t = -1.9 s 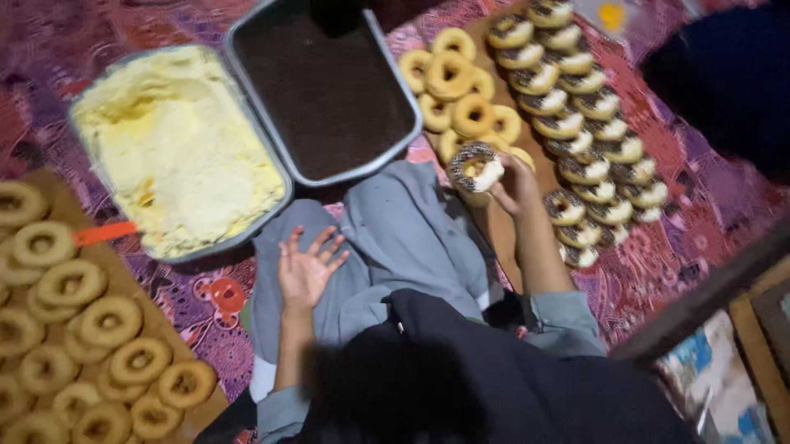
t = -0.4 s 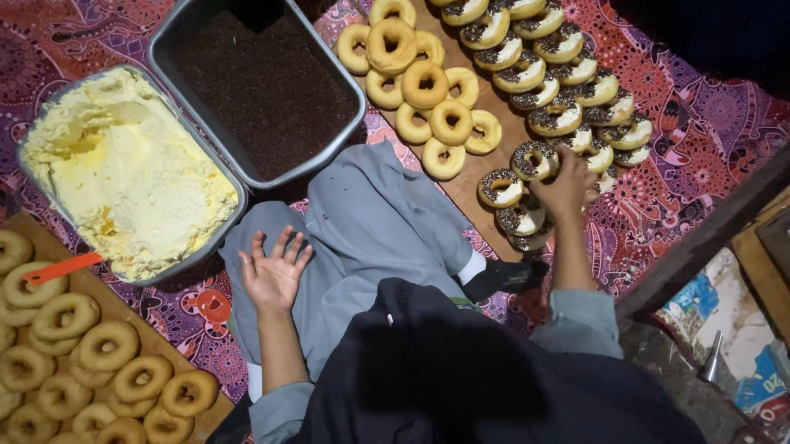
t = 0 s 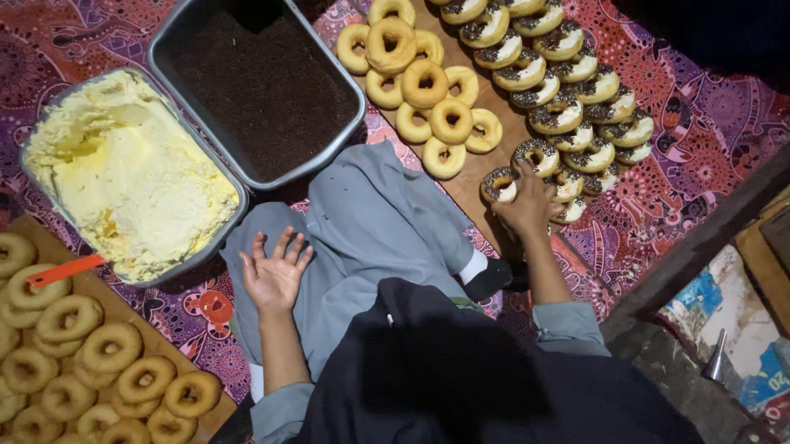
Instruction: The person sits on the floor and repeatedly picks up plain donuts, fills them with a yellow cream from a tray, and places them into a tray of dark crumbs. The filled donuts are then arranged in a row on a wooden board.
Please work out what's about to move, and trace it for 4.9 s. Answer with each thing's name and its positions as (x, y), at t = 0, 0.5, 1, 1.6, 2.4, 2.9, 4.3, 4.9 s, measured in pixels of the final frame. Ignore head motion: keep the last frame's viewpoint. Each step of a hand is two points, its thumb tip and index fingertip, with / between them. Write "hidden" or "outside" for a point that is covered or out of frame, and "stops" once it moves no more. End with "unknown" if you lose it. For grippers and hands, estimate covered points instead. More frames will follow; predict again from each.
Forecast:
golden ring donut: (481, 131) (481, 131) (481, 131) (469, 116) (467, 117) (434, 122) (341, 162) (269, 246)
pale ring donut: (443, 157) (443, 157) (443, 157) (443, 157) (443, 157) (428, 149) (324, 199) (222, 307)
left hand: (238, 252)/(261, 232) (238, 251)/(261, 232) (240, 252)/(263, 232) (241, 249)/(263, 230) (255, 246)/(282, 238) (339, 366)/(339, 359) (291, 339)/(286, 321) (224, 299)/(219, 291)
right hand: (489, 208)/(519, 163) (526, 183)/(554, 136) (481, 129)/(499, 115) (469, 115)/(488, 104) (461, 123)/(478, 115) (433, 128)/(452, 116) (348, 176)/(344, 152) (275, 245)/(265, 230)

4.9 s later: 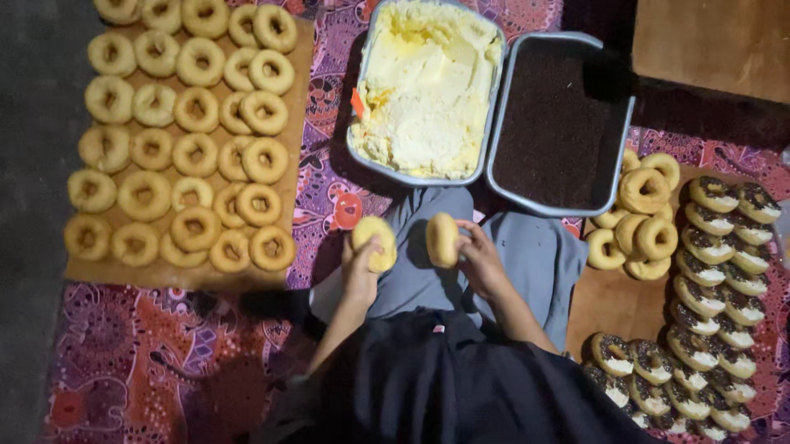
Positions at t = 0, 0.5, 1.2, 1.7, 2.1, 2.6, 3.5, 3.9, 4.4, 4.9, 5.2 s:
golden ring donut: (443, 241) (472, 220) (483, 234) (434, 138) (419, 152) (441, 135) (420, 219) (420, 230) (476, 208) (540, 166) (522, 174)
pale ring donut: (373, 243) hidden hidden (377, 210) (382, 213) (386, 200) (394, 213) (395, 214) (403, 222) (425, 224) (438, 232)
left hand: (378, 239)/(372, 227) (354, 225)/(336, 208) (379, 205)/(362, 178) (342, 201)/(366, 188) (349, 204)/(372, 187) (355, 207)/(374, 189) (373, 206)/(406, 190) (376, 214)/(402, 198) (371, 209)/(401, 194) (398, 208)/(425, 203) (411, 218)/(439, 215)
right hand: (452, 246)/(449, 226) (479, 230)/(492, 210) (489, 240)/(506, 219) (425, 162)/(424, 143) (410, 180)/(411, 167) (419, 164)/(419, 144) (415, 243)/(418, 210) (421, 243)/(425, 213) (442, 241)/(449, 216) (533, 165)/(531, 155) (523, 183)/(528, 169)

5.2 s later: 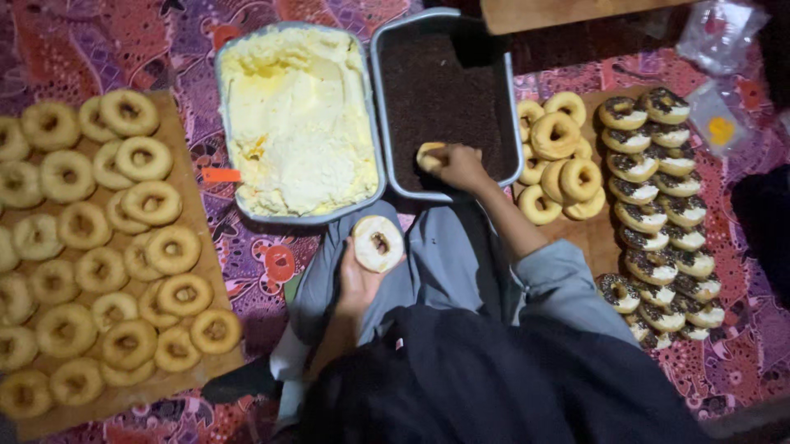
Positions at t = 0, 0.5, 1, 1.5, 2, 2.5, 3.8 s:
golden ring donut: (432, 157) (587, 251) (608, 261) (616, 268) stops
pale ring donut: (378, 243) (383, 242) (414, 259) (464, 134) (457, 178) (574, 269) (558, 236)
left hand: (347, 241)/(374, 226) (359, 243)/(373, 227) (397, 252)/(399, 237) (368, 234)/(382, 227) (359, 241)/(374, 231) stops
right hand: (438, 164)/(437, 149) (608, 262)/(608, 251) (597, 255)/(591, 250) (455, 138)/(449, 135) (473, 163)/(460, 158) (602, 271)/(593, 257) (585, 243)/(584, 228)

